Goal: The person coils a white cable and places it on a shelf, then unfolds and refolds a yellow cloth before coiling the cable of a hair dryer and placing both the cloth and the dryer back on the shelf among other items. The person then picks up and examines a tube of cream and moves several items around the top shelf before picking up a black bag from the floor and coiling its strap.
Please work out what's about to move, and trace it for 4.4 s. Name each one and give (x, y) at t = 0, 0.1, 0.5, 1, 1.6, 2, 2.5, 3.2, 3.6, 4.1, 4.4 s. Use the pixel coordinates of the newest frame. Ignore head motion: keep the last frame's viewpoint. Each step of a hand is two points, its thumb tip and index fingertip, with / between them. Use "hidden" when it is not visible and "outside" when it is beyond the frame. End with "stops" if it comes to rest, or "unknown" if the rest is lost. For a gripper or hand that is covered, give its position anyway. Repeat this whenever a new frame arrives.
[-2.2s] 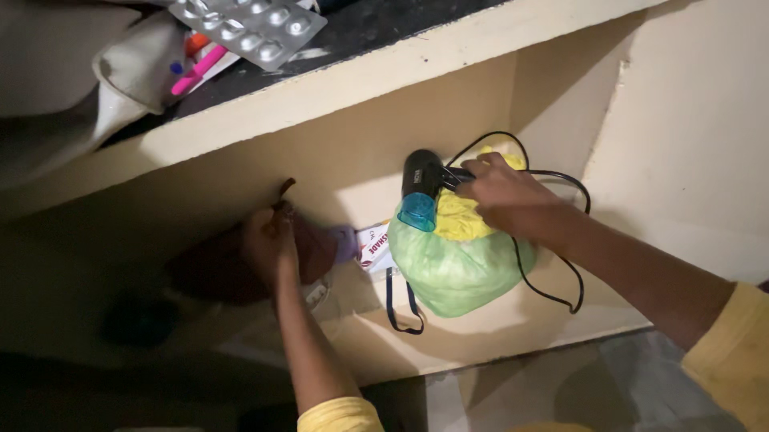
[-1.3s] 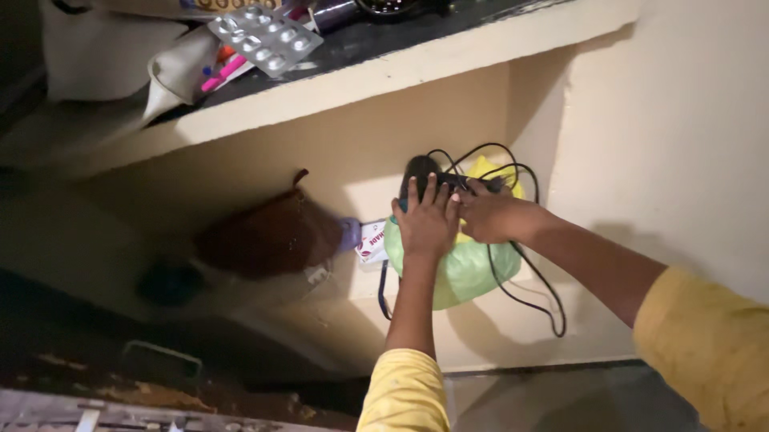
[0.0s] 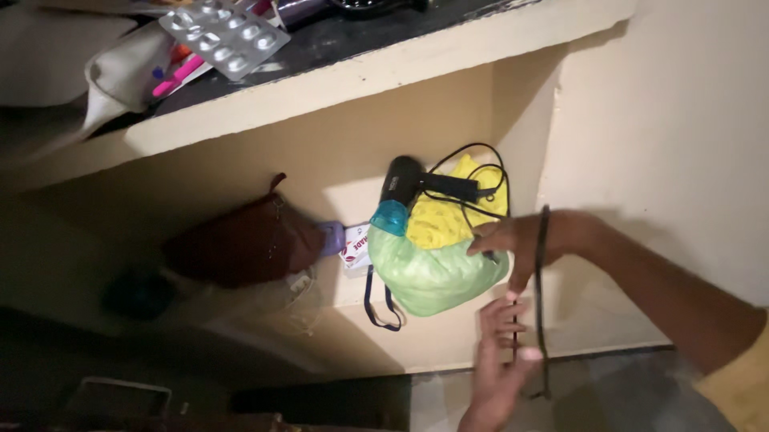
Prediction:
black hair dryer with blue nozzle and cord: (417, 185) (416, 185) (434, 184) (440, 188) (445, 186) (447, 186) (427, 182) (413, 184) stops
left hand: (527, 350)/(511, 313) (557, 356)/(553, 322) (381, 165)/(400, 160) (423, 162)/(387, 149) (442, 189)/(434, 165) (441, 184)/(427, 164) (429, 194)/(416, 172) (482, 278)/(445, 224) (502, 407)/(442, 320) outside outside
right hand: (519, 299)/(470, 251) (519, 286)/(483, 254) (479, 244)/(467, 220) (498, 246)/(502, 233) (466, 181)/(459, 175) (463, 184)/(461, 176) (513, 258)/(515, 231) (481, 340)/(484, 273) (496, 415)/(486, 334) outside outside

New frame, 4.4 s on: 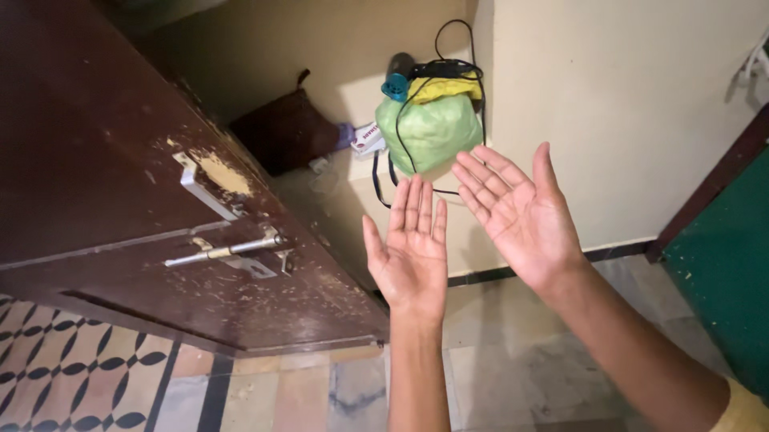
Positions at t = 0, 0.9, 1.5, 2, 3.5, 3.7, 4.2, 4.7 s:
white Evenshade cream box: (368, 138) (368, 138) (372, 134) (374, 138) (351, 110) (365, 97) (359, 120) (374, 147)
left hand: (363, 217)/(406, 179) (351, 168)/(348, 169) (370, 148)/(356, 131) (376, 154)/(367, 140) (356, 131)/(344, 127) (376, 124)/(369, 118) (374, 143)/(362, 142) (383, 167)/(366, 168)
right hand: (550, 145)/(473, 149) (473, 127)/(440, 143) (441, 97)/(420, 109) (450, 95)/(430, 106) (363, 118)/(369, 104) (369, 115)/(374, 102) (504, 168)/(505, 156) (603, 281)/(611, 266)

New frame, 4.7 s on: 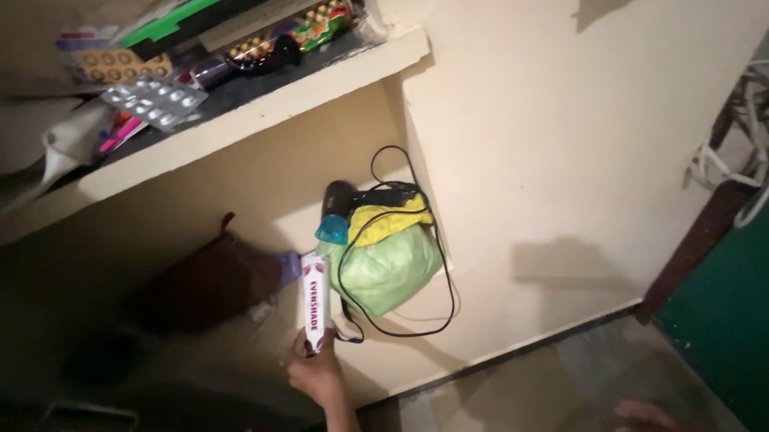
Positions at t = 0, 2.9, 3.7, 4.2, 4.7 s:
white Evenshade cream box: (315, 302) (231, 93) (226, 86) (218, 78) (218, 78)
left hand: (328, 327)/(309, 329) (318, 303)/(314, 284) (166, 48)/(130, 5) (194, 56)/(120, 6) (195, 52)/outside
right hand: outside/(618, 405) (246, 112)/(223, 63) (223, 110)/(180, 33) (222, 114)/(189, 33) (229, 92)/(192, 22)

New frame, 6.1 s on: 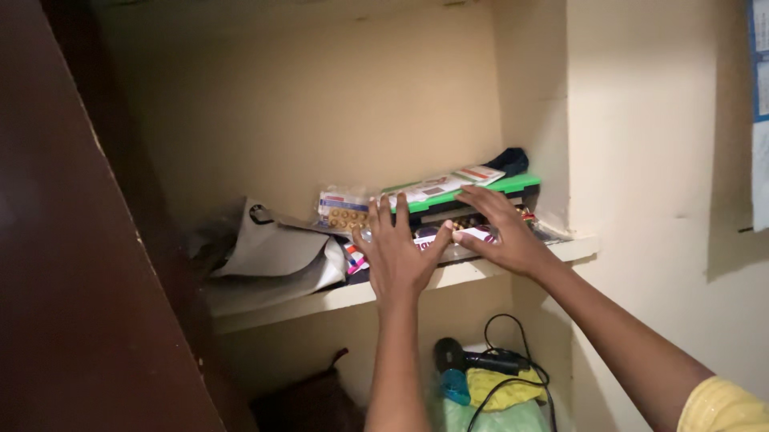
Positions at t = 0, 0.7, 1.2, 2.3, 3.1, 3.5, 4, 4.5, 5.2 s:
left hand: (450, 225)/(397, 192) (450, 224)/(398, 193) (448, 226)/(394, 192) (509, 418)/(428, 360) unknown
right hand: (456, 238)/(459, 195) (454, 243)/(456, 198) (449, 251)/(452, 194) (441, 264)/(439, 213) unknown

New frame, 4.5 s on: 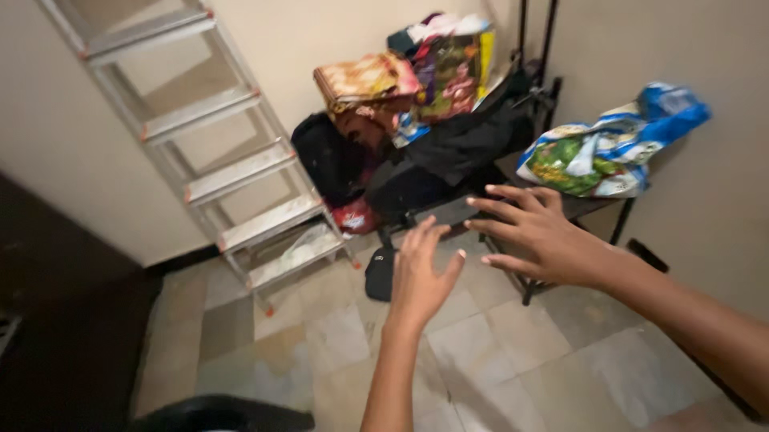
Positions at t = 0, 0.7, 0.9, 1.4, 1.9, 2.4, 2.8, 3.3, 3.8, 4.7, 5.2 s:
black zippered bag with strap: (381, 275) (381, 275) (381, 275) (381, 275) (381, 275) (381, 275) (381, 275) (404, 274) (408, 281) (374, 220) (355, 164)
left hand: (462, 258)/(447, 232) (377, 209)/(362, 189) (380, 207)/(364, 190) (387, 226)/(372, 213) (395, 264)/(383, 254) (402, 284)/(393, 274) (400, 281)/(392, 264) (393, 284)/(387, 264) (388, 283)/(382, 281) (370, 233)/(363, 229) (343, 164)/(334, 159)
right hand: (491, 266)/(474, 228) (393, 211)/(383, 191) (396, 207)/(387, 189) (402, 210)/(394, 198) (408, 243)/(406, 234) (414, 271)/(412, 262) (407, 277)/(402, 264) (414, 277)/(410, 253) (424, 274)/(426, 264) (388, 212)/(372, 200) (371, 145)/(354, 129)

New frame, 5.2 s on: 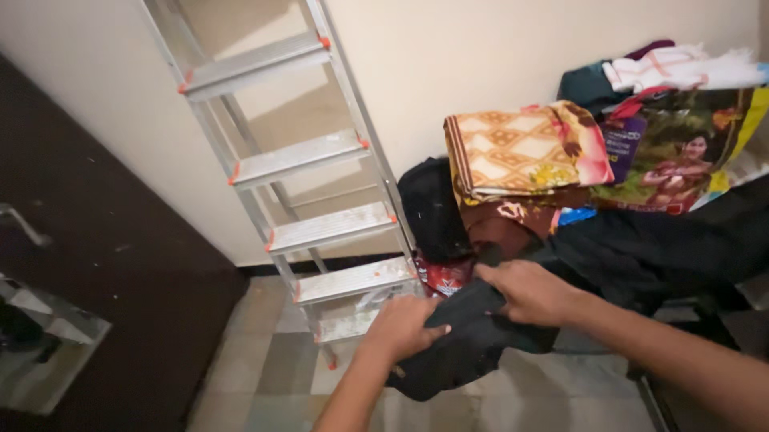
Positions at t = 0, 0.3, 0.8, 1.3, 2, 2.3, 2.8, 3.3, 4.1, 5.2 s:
black zippered bag with strap: (466, 340) (466, 335) (470, 330) (457, 332) (464, 322) (467, 336) (393, 341) outside (328, 370) (157, 350)
left hand: (446, 335)/(436, 315) (441, 321)/(434, 293) (445, 307)/(434, 284) (435, 307)/(419, 286) (434, 301)/(421, 281) (434, 306)/(413, 288) (360, 314)/(327, 308) (314, 411)/(276, 411) (288, 354)/(255, 363) (96, 375)/(73, 368)
right hand: (500, 311)/(478, 276) (489, 303)/(488, 270) (490, 291)/(487, 253) (477, 292)/(484, 255) (472, 289)/(482, 256) (472, 294)/(491, 263) (398, 300)/(419, 264) (355, 384)/(364, 327) (326, 333)/(335, 296) (205, 296)/(187, 275)

